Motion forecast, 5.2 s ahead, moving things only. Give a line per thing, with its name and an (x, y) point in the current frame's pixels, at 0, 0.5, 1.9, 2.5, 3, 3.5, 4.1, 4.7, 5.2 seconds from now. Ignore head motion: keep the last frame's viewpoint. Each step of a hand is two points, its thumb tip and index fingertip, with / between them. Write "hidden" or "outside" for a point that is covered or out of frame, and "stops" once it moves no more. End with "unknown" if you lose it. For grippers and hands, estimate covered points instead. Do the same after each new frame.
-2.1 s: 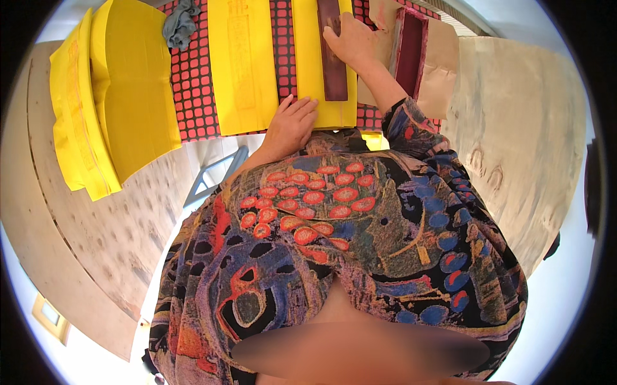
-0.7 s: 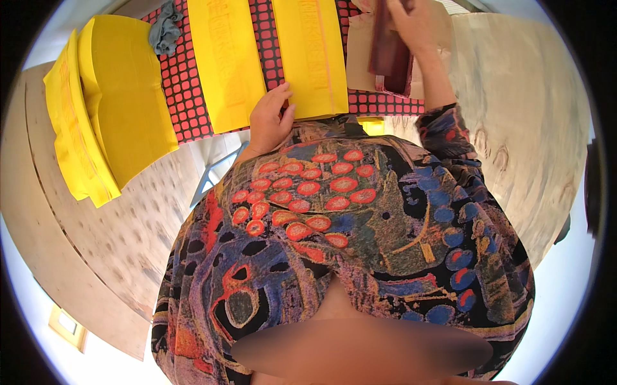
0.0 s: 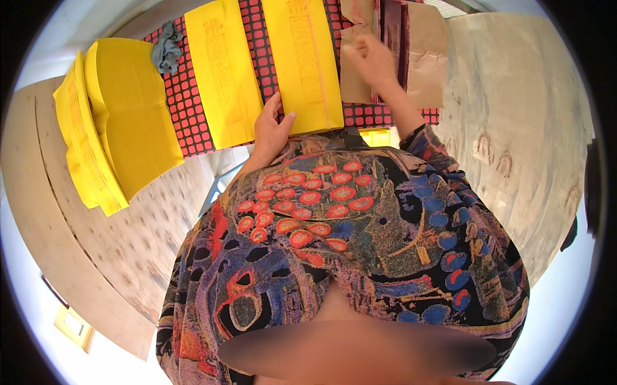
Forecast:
long dark red wooden stamp: (392, 46) (392, 46) (392, 46) (392, 46) (392, 46) (392, 46) (407, 49) (399, 50) (394, 46)
yellow paper envelope: (302, 58) (303, 59) (257, 58) (221, 68) stops
left hand: (292, 114)/(281, 93) (287, 113)/(279, 95) (277, 113)/(279, 105) (234, 116)/(235, 108) (223, 124)/(221, 123) (263, 119)/(258, 110) (298, 120)/(298, 109) (290, 118)/(290, 105) (289, 111)/(289, 94)
right hand: (349, 47)/(360, 42) (326, 66)/(334, 63) (301, 14)/(291, 15) (250, 24)/(245, 27) (260, 25)/(270, 28) (385, 18)/(390, 18) (395, 33)/(409, 34) (391, 36)/(405, 35) (387, 31)/(400, 31)

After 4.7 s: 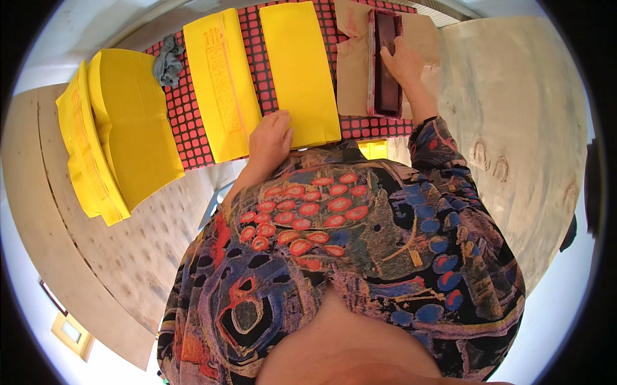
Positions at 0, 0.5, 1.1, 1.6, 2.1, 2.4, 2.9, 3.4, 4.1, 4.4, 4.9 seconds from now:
long dark red wooden stamp: (388, 61) (384, 57) (337, 53) (308, 52) (307, 55) (308, 61) (307, 64) (319, 67) (390, 56) (386, 51) (386, 51)
left hand: (289, 129)/(288, 117) (288, 123)/(288, 106) (297, 121)/(299, 104) (307, 126)/(311, 108) (310, 127)/(312, 113) (315, 139)/(318, 127) (315, 141)/(317, 130) (311, 139)/(315, 125) (295, 123)/(283, 102) (293, 123)/(281, 102) (291, 124)/(278, 104)
right hand: (383, 47)/(396, 46) (379, 43)/(392, 42) (341, 35)/(353, 29) (313, 37)/(326, 31) (314, 37)/(327, 32) (314, 39)/(326, 33) (312, 43)/(325, 38) (321, 35)/(334, 30) (384, 36)/(400, 33) (327, 72)/(336, 68) (321, 77)/(328, 76)

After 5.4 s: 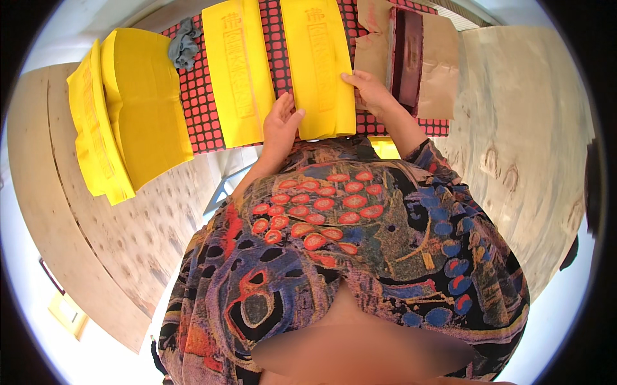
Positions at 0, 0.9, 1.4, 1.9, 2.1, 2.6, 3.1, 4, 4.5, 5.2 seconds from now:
long dark red wooden stamp: (410, 59) (410, 59) (410, 59) (410, 59) (410, 59) (410, 59) (410, 59) (428, 53) (422, 58) (422, 53)
yellow paper envelope: (318, 63) (261, 53) (250, 63) (251, 62) (250, 65) (234, 71) stops
left hand: (300, 110)/(288, 95) (278, 115)/(280, 104) (260, 113)/(262, 105) (264, 113)/(266, 108) (262, 113)/(264, 107) (245, 118)/(243, 114) (231, 122)/(230, 120) (320, 124)/(325, 98) (313, 123)/(317, 96) (312, 126)/(316, 101)
right hand: (342, 75)/(338, 79) (295, 17)/(284, 18) (278, 24)/(270, 28) (286, 24)/(282, 28) (288, 23)/(286, 28) (300, 27)/(304, 28) (418, 42)/(418, 41) (416, 48)/(429, 49) (411, 38)/(426, 41) (418, 38)/(432, 40)

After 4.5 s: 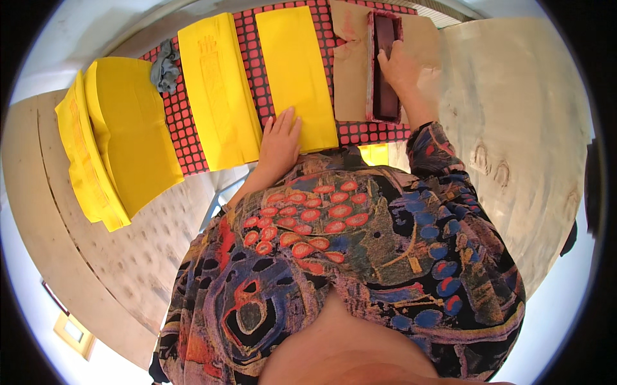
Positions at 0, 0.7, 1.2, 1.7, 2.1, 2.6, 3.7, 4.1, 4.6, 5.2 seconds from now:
long dark red wooden stamp: (387, 64) (382, 61) (298, 84) (290, 79) (287, 82) (287, 83) (371, 67) (367, 66) (351, 58) (351, 58)
yellow paper envelope: (296, 77) (296, 77) (296, 77) (296, 77) (296, 77) (296, 77) (295, 87) (294, 87) stops
left hand: (296, 145)/(298, 119) (296, 149)/(297, 124) (301, 158)/(303, 137) (304, 157)/(306, 138) (308, 156)/(312, 143) (312, 162)/(319, 152) (294, 146)/(284, 124) (287, 134)/(272, 117) (283, 129)/(270, 117) (290, 130)/(296, 124)
right hand: (380, 50)/(394, 51) (385, 49)/(399, 49) (308, 72)/(322, 65) (305, 68)/(319, 61) (304, 66)/(318, 60) (304, 69)/(319, 63) (373, 50)/(384, 47) (368, 62)/(381, 61) (318, 93)/(326, 86) (329, 73)/(322, 91)

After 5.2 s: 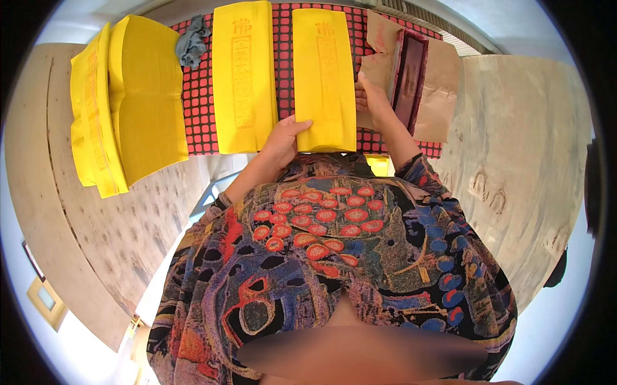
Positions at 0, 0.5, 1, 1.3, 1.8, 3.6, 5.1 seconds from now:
long dark red wooden stamp: (410, 82) (410, 82) (410, 82) (410, 82) (410, 82) (401, 78) (336, 71)
yellow paper envelope: (324, 78) (321, 71) (263, 66) (262, 68) (261, 74) (254, 84) (254, 84)
left hand: (310, 119)/(317, 115) (309, 119)/(314, 112) (260, 118)/(264, 109) (259, 116)/(263, 106) (244, 118)/(242, 112) (298, 143)/(305, 121) (316, 149)/(320, 137)
right hand: (360, 71)/(348, 86) (354, 46)/(342, 43) (299, 29)/(289, 29) (299, 32)/(290, 34) (304, 38)/(301, 40) (393, 64)/(407, 68) (331, 56)/(346, 53)

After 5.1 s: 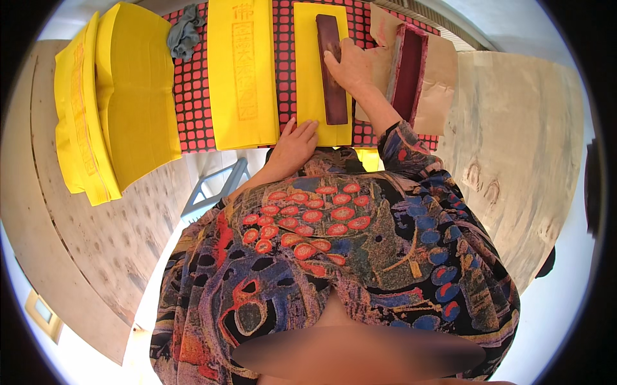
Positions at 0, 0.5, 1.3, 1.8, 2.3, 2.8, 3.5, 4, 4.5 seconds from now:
long dark red wooden stamp: (332, 67) (332, 72) (331, 75) (338, 74) (404, 73) stops
left hand: (309, 146)/(313, 134) (314, 154)/(321, 144) (315, 157)/(323, 147) (311, 156)/(319, 144) (285, 155)/(286, 152) (284, 146)/(283, 139) (290, 135)/(297, 136) (297, 128)/(307, 128) (307, 128)/(312, 113)
right hand: (327, 53)/(342, 50) (328, 53)/(342, 50) (324, 56)/(339, 53) (345, 48)/(357, 45) (407, 53)/(420, 52) (340, 125)/(350, 122) (333, 118)/(336, 122) (332, 98)/(325, 97) (341, 62)/(331, 60)

